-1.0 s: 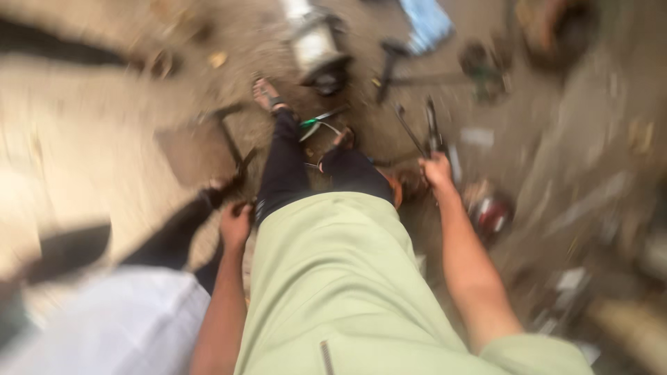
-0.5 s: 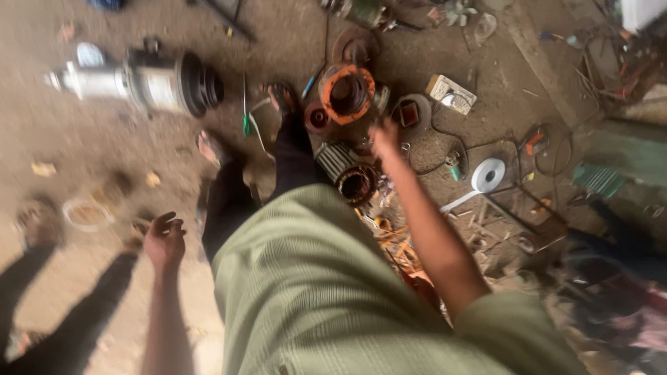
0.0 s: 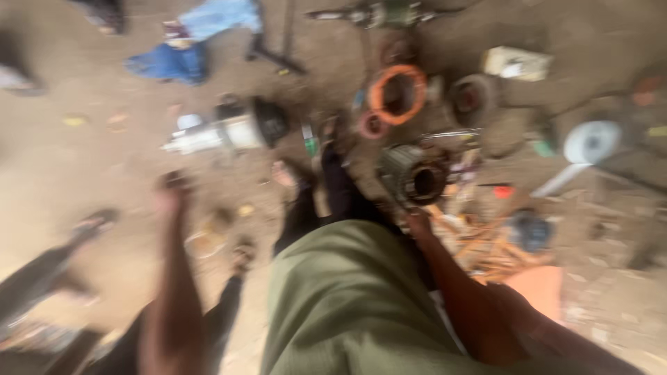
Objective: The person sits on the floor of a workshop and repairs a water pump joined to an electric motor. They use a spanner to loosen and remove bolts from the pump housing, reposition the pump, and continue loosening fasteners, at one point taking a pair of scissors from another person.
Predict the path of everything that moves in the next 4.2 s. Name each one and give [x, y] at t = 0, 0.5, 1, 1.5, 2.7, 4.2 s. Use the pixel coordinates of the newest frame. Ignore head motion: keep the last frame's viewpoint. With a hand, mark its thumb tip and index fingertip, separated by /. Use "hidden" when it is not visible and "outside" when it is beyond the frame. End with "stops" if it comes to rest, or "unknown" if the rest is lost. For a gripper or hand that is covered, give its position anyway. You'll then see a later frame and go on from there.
long metal spanner: [401, 198] [389, 189] [370, 160] [312, 151] [339, 100] [292, 138]
left hand: [191, 165]/[185, 159] [270, 161]/[270, 156] [251, 199]/[242, 185] [255, 140]/[245, 132] [279, 120]/[260, 110] [268, 108]/[253, 105]
right hand: [400, 210]/[401, 210] [389, 203]/[391, 203] [372, 175]/[375, 179] [316, 177]/[325, 161] [345, 138]/[347, 137] [285, 152]/[294, 152]

